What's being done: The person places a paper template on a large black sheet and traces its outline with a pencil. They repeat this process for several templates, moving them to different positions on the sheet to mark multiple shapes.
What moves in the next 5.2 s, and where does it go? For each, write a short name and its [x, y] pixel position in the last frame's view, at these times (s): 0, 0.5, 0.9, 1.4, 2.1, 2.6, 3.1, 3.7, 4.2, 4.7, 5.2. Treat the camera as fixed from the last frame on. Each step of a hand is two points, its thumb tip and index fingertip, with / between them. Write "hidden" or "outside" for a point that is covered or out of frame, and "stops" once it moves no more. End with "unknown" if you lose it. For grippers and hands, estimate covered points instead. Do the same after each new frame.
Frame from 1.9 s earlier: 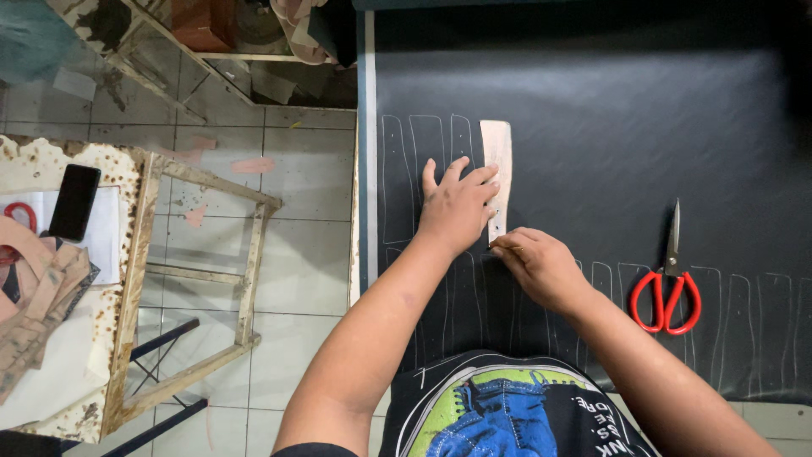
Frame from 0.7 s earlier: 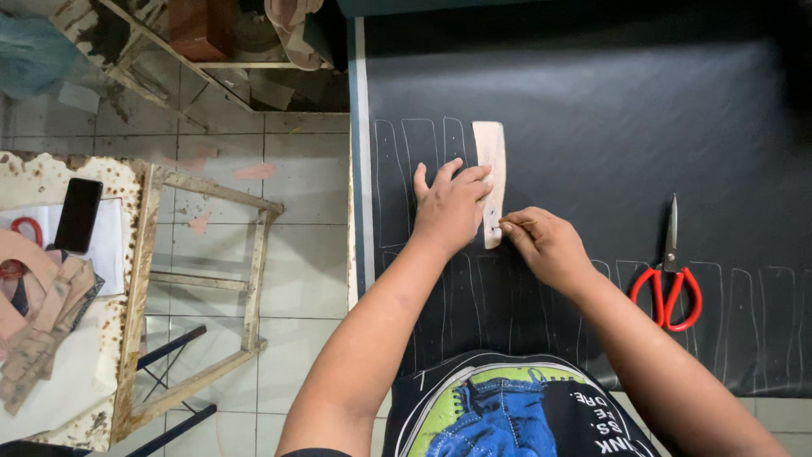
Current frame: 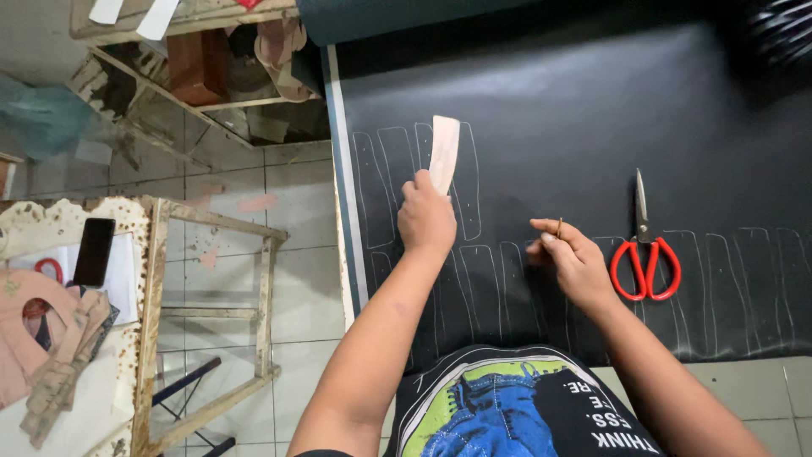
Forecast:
pale pink paper template: [443, 157] [504, 200] [501, 177] [497, 178] [497, 182] [496, 181] [497, 177] [495, 164] [497, 174] [498, 176] [499, 181]
thin pencil: [560, 227] [541, 205] [528, 198] [525, 201] [525, 205] [525, 205] [520, 179] hidden hidden [507, 144] [522, 233]
left hand: [448, 198]/[427, 181] [488, 188]/[491, 181] [490, 224]/[489, 184] [490, 224]/[487, 189] [489, 227]/[488, 194] [489, 229]/[488, 195] [507, 224]/[498, 208] [512, 239]/[499, 213] [504, 220]/[502, 215] [499, 222]/[503, 212] [501, 227]/[500, 188]
right hand: [549, 236]/[533, 225] [529, 224]/[523, 228] [511, 208]/[520, 197] [516, 215]/[516, 196] [515, 218]/[515, 201] [515, 219]/[515, 202] [519, 187]/[517, 184] [480, 184]/[486, 181] [484, 114]/[485, 112] [507, 142]/[510, 139] [529, 236]/[528, 229]

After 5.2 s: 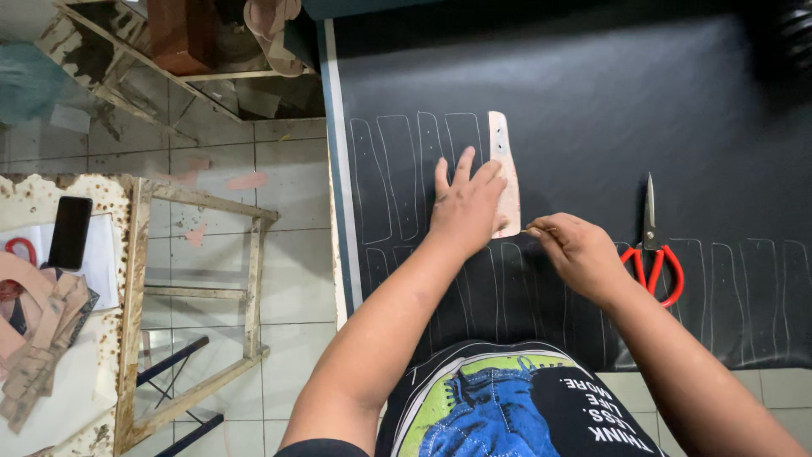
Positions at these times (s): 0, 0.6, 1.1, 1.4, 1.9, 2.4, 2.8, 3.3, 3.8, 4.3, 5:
pale pink paper template: [505, 174] [506, 175] [505, 168] [505, 175] [505, 176] [507, 177] [507, 177] [504, 177] [525, 157] [555, 183] [533, 170]
thin pencil: [527, 231] [502, 238] [498, 183] [521, 142] [511, 147] [509, 130] [509, 131] [536, 170] [557, 162] [579, 168] [554, 173]
left hand: [504, 222]/[505, 181] [499, 208]/[501, 185] [484, 182]/[500, 181] [499, 203]/[499, 182] [498, 204]/[501, 181] [499, 203]/[502, 179] [498, 204]/[500, 183] [498, 203]/[491, 162] [505, 206]/[492, 156] [503, 208]/[491, 159] [524, 210]/[520, 165]
right hand: [534, 235]/[533, 227] [506, 246]/[504, 238] [502, 194]/[500, 185] [527, 143]/[529, 136] [519, 146]/[518, 140] [517, 131]/[516, 126] [514, 130]/[516, 126] [523, 174]/[525, 173] [544, 171]/[546, 168] [563, 180]/[571, 168] [542, 208]/[551, 165]

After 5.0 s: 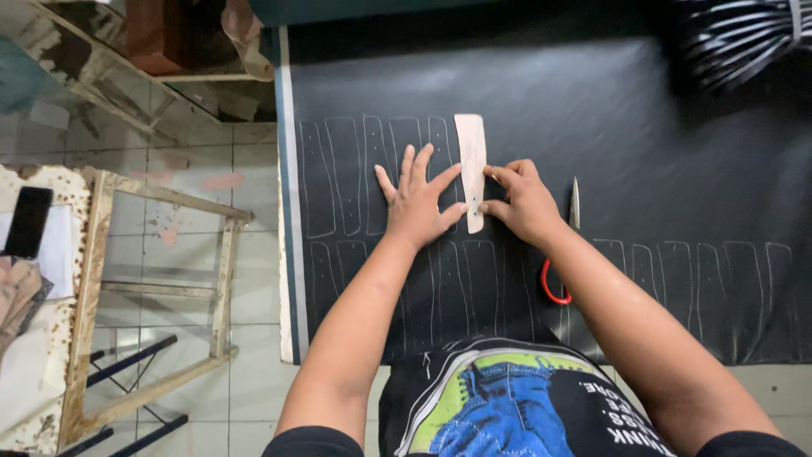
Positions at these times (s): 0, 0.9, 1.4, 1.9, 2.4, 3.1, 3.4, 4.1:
thin pencil: [492, 176] [495, 180] [495, 180] [494, 183] [483, 139] [461, 120] [462, 107] [491, 118]
left hand: [463, 210]/[460, 168] [465, 213]/[462, 171] [466, 213]/[461, 170] [465, 212]/[462, 169] [488, 214]/[467, 179] [491, 207]/[475, 190] [485, 207]/[478, 188] [471, 203]/[478, 185]
right hand: [481, 209]/[490, 169] [484, 213]/[489, 172] [482, 211]/[488, 171] [483, 212]/[489, 172] [489, 146]/[489, 143] [460, 126]/[465, 123] [461, 107]/[463, 105] [492, 119]/[494, 114]

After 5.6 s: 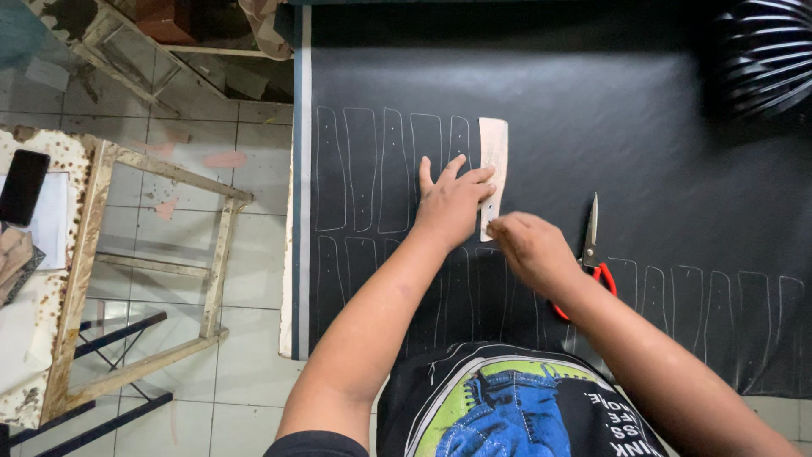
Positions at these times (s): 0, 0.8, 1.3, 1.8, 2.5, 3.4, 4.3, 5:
pale pink paper template: [494, 176] [492, 177] [493, 177] [465, 149] [527, 194] [522, 185] stops
thin pencil: hidden [497, 207] [499, 223] [583, 235] [560, 208] [553, 209] [552, 210] [553, 195]
red-handled scissors: [589, 260] [589, 260] [589, 260] [609, 271] stops
left hand: [481, 197]/[494, 189] [482, 207]/[489, 188] [492, 207]/[488, 191] [456, 185]/[439, 169] [508, 194]/[516, 172] [505, 222]/[511, 184] [507, 223]/[512, 187] [511, 224]/[514, 222]
right hand: [492, 235]/[492, 228] [504, 216]/[505, 207] [510, 229]/[509, 222] [582, 239]/[588, 244] [540, 217]/[532, 216] [533, 216]/[533, 196] [532, 220]/[533, 198] [537, 204]/[534, 193]

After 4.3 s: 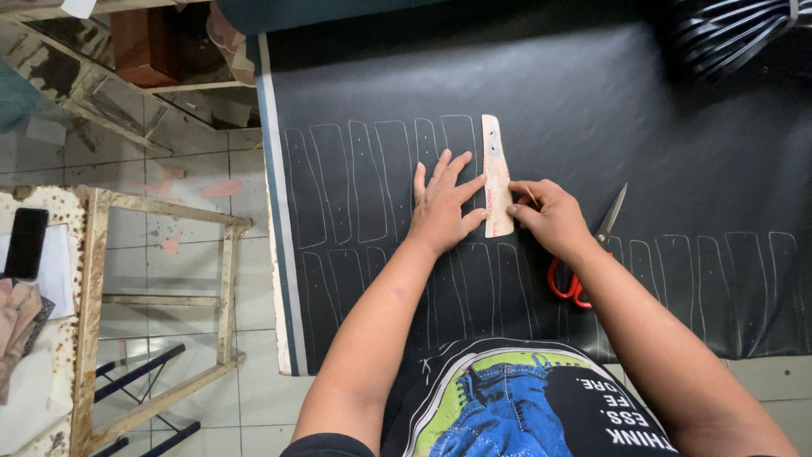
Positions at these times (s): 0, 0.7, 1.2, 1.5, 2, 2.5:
pale pink paper template: [496, 176] [497, 176] [495, 154] [495, 176] [497, 165] [496, 165]
thin pencil: [530, 196] [528, 181] hidden hidden hidden [508, 138]
left hand: [487, 215]/[486, 179] [491, 215]/[495, 213] [526, 222]/[506, 198] [520, 213]/[504, 195] [510, 214]/[506, 208] [503, 213]/[499, 172]
right hand: [511, 208]/[510, 187] [513, 192]/[510, 181] [482, 181]/[486, 178] [482, 159]/[486, 154] [488, 106]/[489, 102] [510, 141]/[511, 135]

